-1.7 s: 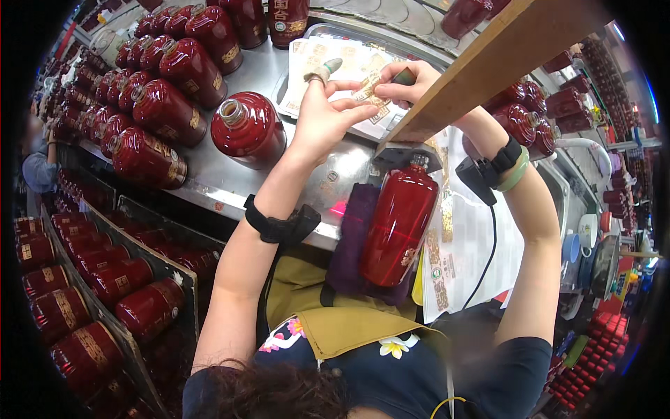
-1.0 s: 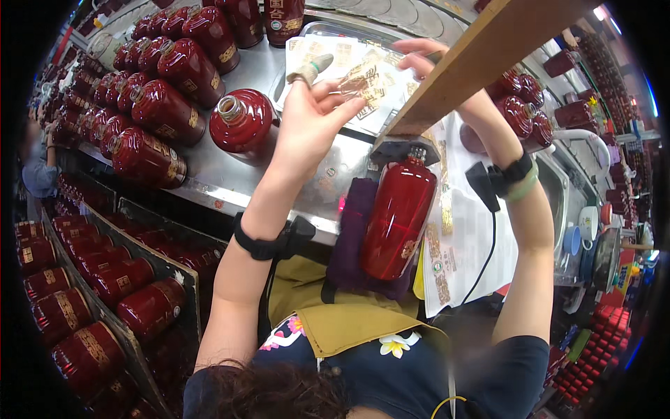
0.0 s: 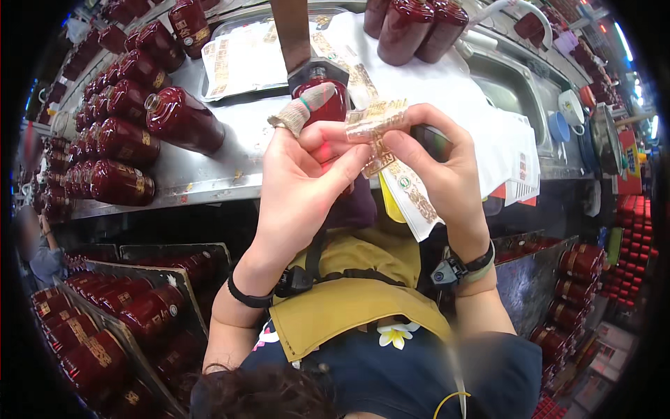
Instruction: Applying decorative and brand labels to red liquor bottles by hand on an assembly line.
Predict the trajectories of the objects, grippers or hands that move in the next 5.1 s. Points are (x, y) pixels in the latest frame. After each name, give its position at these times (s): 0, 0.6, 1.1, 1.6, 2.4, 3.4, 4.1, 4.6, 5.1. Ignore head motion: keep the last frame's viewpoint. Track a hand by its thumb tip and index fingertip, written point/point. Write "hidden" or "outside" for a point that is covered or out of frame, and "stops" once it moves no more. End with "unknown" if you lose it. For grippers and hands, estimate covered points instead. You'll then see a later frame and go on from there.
red liquor bottle: (322, 103) (322, 103) (322, 103) (322, 103) (322, 103) (322, 103) (322, 103) (324, 135) (325, 138)
dark green scraper card: (430, 141) (458, 156) (460, 155) (491, 141) (524, 138) (494, 146) (481, 100) (376, 117) (373, 121)
square gold character label: (375, 128) (400, 146) (397, 135) (439, 144) (445, 128) (471, 132) (311, 142) (312, 125) (334, 128)
square gold character label: hidden hidden (414, 123) (458, 146) (504, 119) (505, 111) (465, 112) hidden hidden
square gold character label: hidden hidden hidden hidden (440, 123) hidden (414, 99) stops
left hand: (360, 149)/(327, 90) (382, 156)/(357, 104) (387, 143)/(360, 94) (440, 142)/(422, 107) (451, 127)/(443, 104) (469, 131)/(466, 106) (308, 143)/(285, 102) (258, 106)/(290, 96) (324, 110)/(303, 86)
right hand: (386, 138)/(387, 127) (424, 145)/(413, 131) (423, 146)/(412, 130) (459, 129)/(451, 125) (515, 111)/(507, 108) (511, 108)/(499, 107) (460, 91)/(466, 89) (346, 107)/(348, 80) (335, 117)/(345, 88)

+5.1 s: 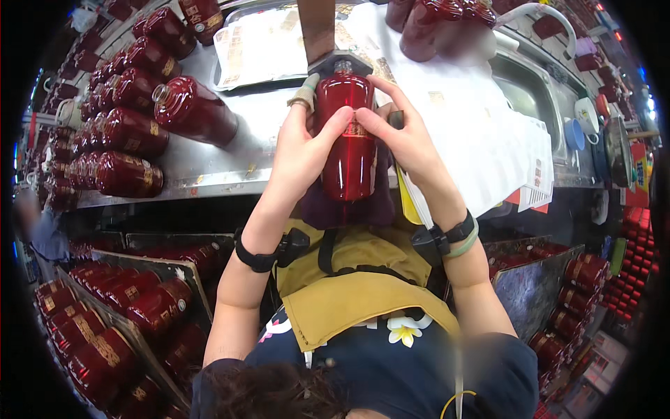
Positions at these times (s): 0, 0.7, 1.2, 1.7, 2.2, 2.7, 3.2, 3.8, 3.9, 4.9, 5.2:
dark green scraper card: (396, 119) (399, 115) (401, 115) (401, 118) (401, 116) (373, 165) (371, 166) (398, 120) (396, 120) (393, 113) (393, 112)
left hand: (346, 106)/(323, 78) (341, 102)/(323, 80) (331, 97)/(324, 81) (341, 102)/(326, 82) (339, 101)/(323, 81) (346, 117)/(320, 82) (349, 117)/(320, 81) (341, 107)/(322, 82) stops
right hand: (357, 114)/(367, 82) (359, 106)/(369, 80) (358, 110)/(371, 81) (358, 113)/(371, 81) (361, 111)/(371, 81) (374, 147)/(372, 134) (371, 148)/(375, 135) (370, 116)/(375, 117) (362, 115)/(372, 119) (359, 107)/(370, 116) (360, 105)/(371, 115)

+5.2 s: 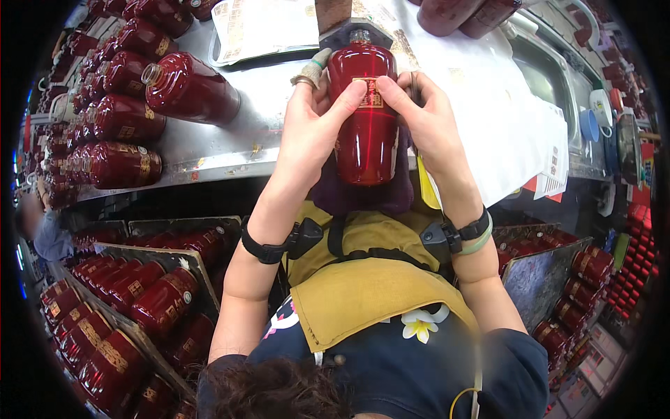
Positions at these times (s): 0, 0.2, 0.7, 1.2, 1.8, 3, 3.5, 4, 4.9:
dark green scraper card: (415, 89) (413, 89) (415, 90) (416, 91) (417, 92) (410, 136) (418, 72) (413, 100) hidden
left hand: (362, 84)/(333, 55) (360, 84)/(332, 56) (356, 82)/(330, 56) (356, 82)/(333, 57) (353, 82)/(334, 58) (337, 75)/(336, 60) (375, 103)/(343, 65) (353, 72)/(336, 48) (243, 82)/(282, 60)
right hand: (378, 80)/(389, 91) (377, 81)/(387, 92) (376, 85)/(389, 92) (377, 86)/(388, 90) (378, 90)/(388, 89) (411, 111)/(409, 98) (430, 66)/(421, 46) (375, 101)/(393, 93) (372, 58)/(359, 51)

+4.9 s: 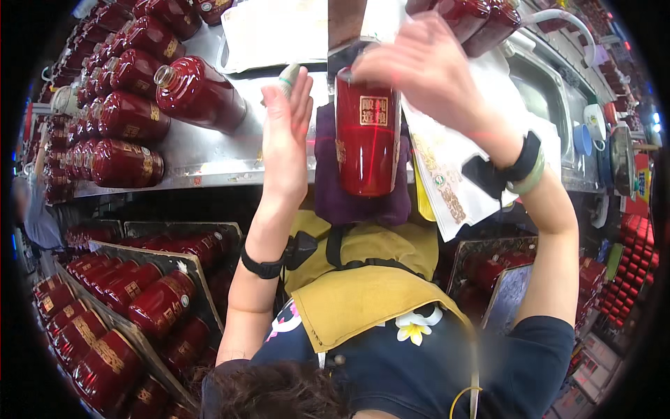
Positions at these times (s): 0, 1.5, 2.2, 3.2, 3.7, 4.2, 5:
red liquor bottle: (367, 131) (420, 183) (120, 174) (186, 23) stops
red liquor bottle: (201, 94) (201, 94) (201, 94) (201, 94) (266, 116) (384, 134) (360, 122)
dark green scraper card: hidden (480, 199) hidden (458, 146) (414, 185) (420, 184) hidden
left hand: (256, 90)/(292, 71) (422, 214)/(415, 120) (161, 158)/(93, 163) (145, 31)/(146, 15) (253, 98)/(252, 68) (349, 72)/(376, 85) (378, 128)/(341, 77)
right hand: (380, 76)/(369, 69) (458, 209)/(474, 188) (376, 142)/(390, 109) (426, 133)/(428, 122) (370, 205)/(381, 137) (374, 203)/(419, 116) (544, 169)/(549, 169)

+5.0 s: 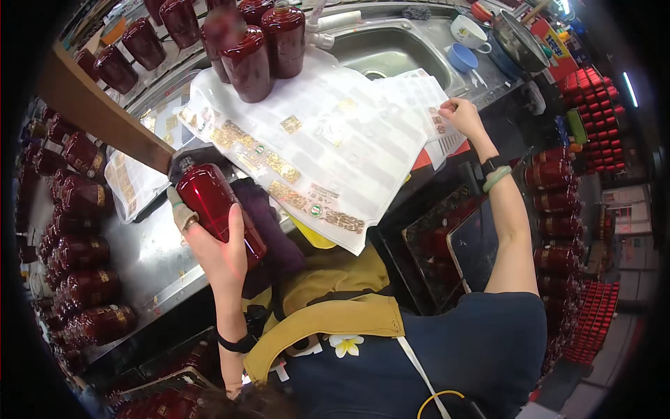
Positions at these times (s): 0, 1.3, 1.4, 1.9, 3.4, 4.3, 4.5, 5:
red liquor bottle: (219, 213) (218, 180) (223, 180) (225, 212) stops
dark green scraper card: hidden hidden hidden hidden (235, 158) (254, 180) stops
long gold brand label with emblem: (440, 118) hidden hidden (278, 136) (217, 201) (221, 204) stops
left hand: (234, 207)/(188, 188) (253, 193)/(220, 179) (261, 199)/(219, 184) (256, 243)/(212, 212) (222, 213)/(199, 192) (201, 203)/(193, 186) (201, 203)/(192, 186) unknown
right hand: (437, 113)/(443, 109) (377, 38)/(376, 35) (370, 33)/(370, 29) (289, 125)/(287, 122) (202, 182)/(210, 165) (221, 198)/(222, 160) stops

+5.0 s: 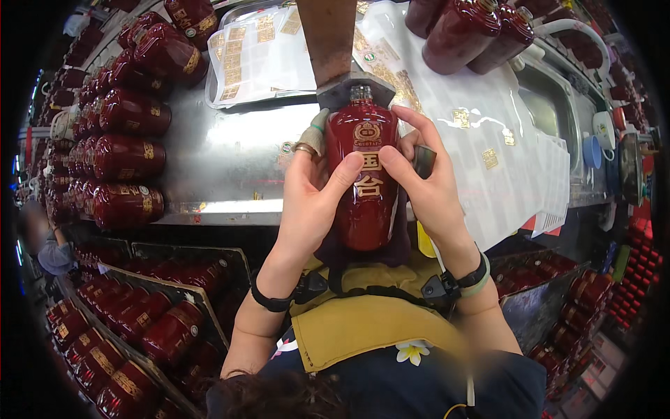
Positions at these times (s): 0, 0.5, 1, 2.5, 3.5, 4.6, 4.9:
dark green scraper card: (424, 161) (424, 160) (422, 115) (405, 120) (383, 121) (353, 166) (384, 132)
right hand: (377, 154)/(391, 113) (375, 152)/(392, 113) (425, 111)/(426, 82) (412, 124)/(411, 108) (420, 134)/(409, 124) (380, 159)/(372, 151) (396, 160)/(387, 154)

